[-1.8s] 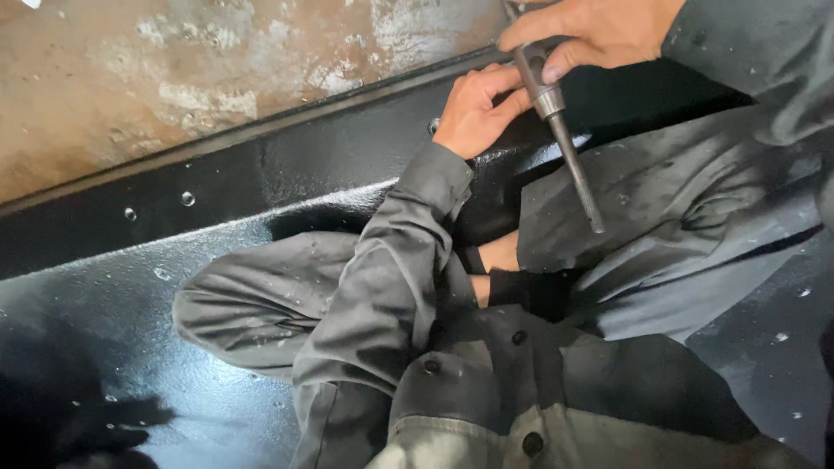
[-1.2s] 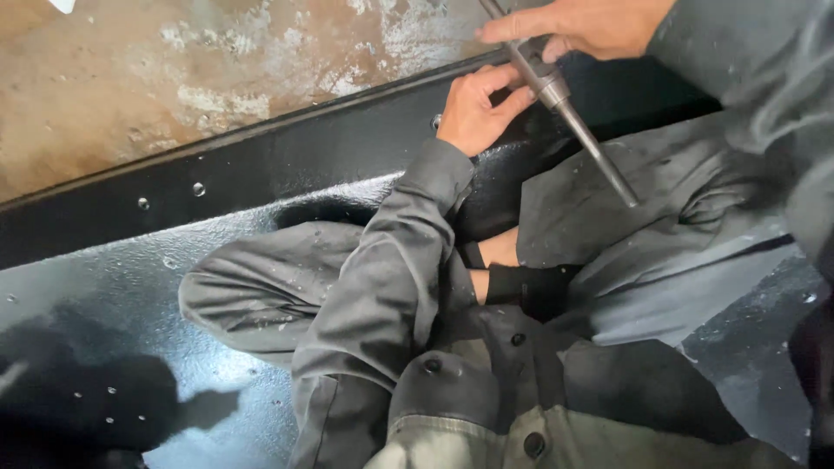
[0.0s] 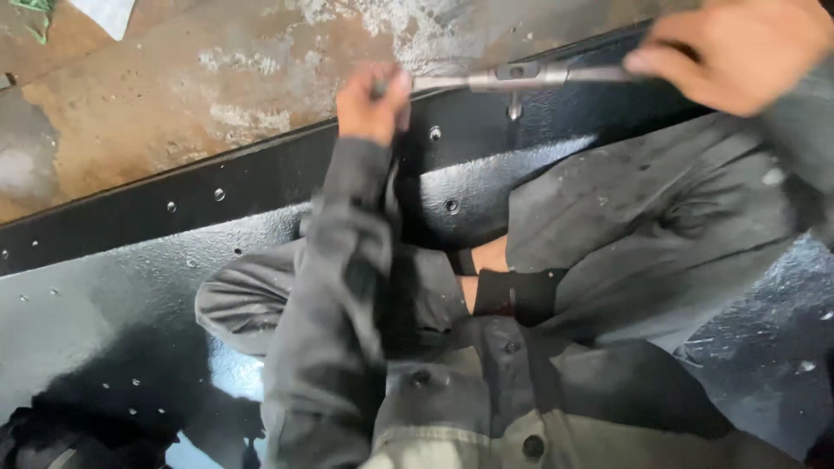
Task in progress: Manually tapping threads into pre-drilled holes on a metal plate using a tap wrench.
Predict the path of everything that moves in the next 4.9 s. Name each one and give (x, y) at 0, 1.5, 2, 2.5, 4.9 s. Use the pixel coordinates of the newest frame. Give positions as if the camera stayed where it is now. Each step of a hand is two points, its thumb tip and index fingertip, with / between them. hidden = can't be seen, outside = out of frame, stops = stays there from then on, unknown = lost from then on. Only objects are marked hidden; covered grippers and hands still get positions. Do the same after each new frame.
steel tap wrench with tap: (517, 74) (468, 96) (492, 117) (493, 191) (461, 106)
left hand: (409, 71)/(403, 70) (358, 116)/(330, 60) (426, 221)/(434, 162) (680, 218)/(659, 198) (421, 30)/(410, 36)

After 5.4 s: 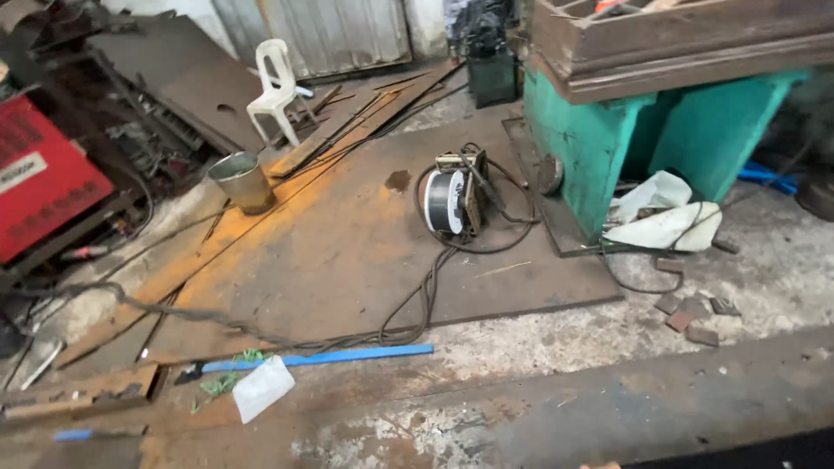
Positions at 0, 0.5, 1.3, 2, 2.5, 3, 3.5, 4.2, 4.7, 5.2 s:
steel tap wrench with tap: outside outside outside (522, 464) (529, 403) (558, 431) (528, 405) (555, 426) (551, 394) (548, 416)

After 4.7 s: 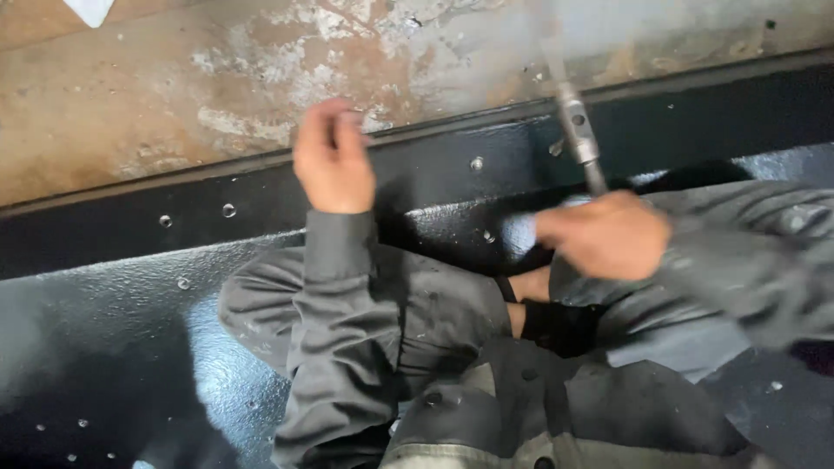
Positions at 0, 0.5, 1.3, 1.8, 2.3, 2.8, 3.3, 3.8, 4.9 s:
steel tap wrench with tap: (577, 124) (552, 134) (556, 151) (533, 154) (557, 148) (575, 163) (567, 168) (563, 164) (563, 155)
left hand: (351, 115)/(354, 105) (440, 132)/(422, 148) (533, 184)/(545, 160) (512, 187)/(515, 159) (516, 188)/(539, 155) (518, 201)/(528, 181) (531, 203)/(550, 176) (531, 196)/(551, 167) (514, 193)/(543, 164)
right hand: (566, 239)/(541, 233) (619, 118)/(632, 153) (523, 242)/(512, 202) (450, 252)/(437, 209) (547, 271)/(571, 259) (478, 167)/(499, 147) (587, 305)/(593, 287) (623, 152)/(645, 138) (480, 269)/(482, 237)

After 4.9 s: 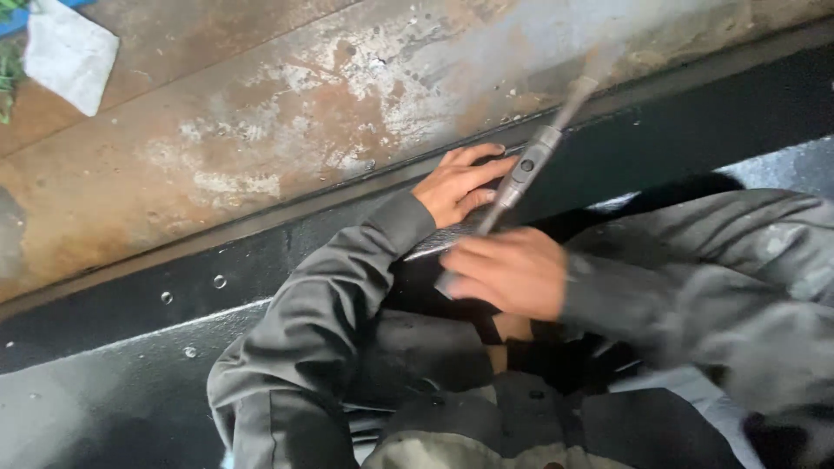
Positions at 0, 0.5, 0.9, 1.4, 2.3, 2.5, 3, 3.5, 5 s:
steel tap wrench with tap: (526, 167) (530, 170) (527, 166) (505, 166) (534, 189) (532, 176) (536, 156) (635, 143) (712, 308)
left hand: (494, 207)/(518, 173) (502, 200)/(527, 173) (506, 210)/(522, 174) (508, 203)/(523, 178) (510, 210)/(526, 189) (523, 206)/(532, 185) (512, 186)/(518, 162) (360, 146)/(351, 130) unknown
right hand: (460, 296)/(459, 262) (519, 119)/(571, 103) (514, 279)/(510, 235) (449, 201)/(478, 162) (529, 286)/(506, 245) (557, 254)/(559, 225) (512, 181)/(519, 138) (587, 148)/(605, 145) (697, 289)/(697, 290)

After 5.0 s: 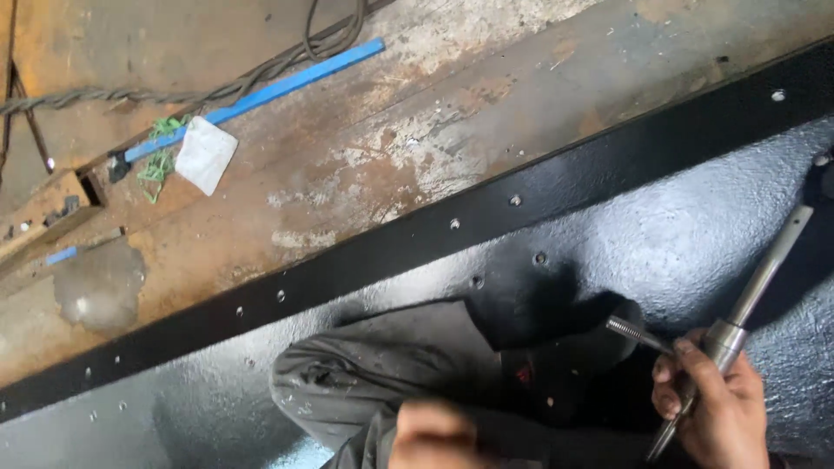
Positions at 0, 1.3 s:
steel tap wrench with tap: (704, 369) (577, 249)
right hand: (686, 350)/(688, 352) (555, 258)/(566, 239)

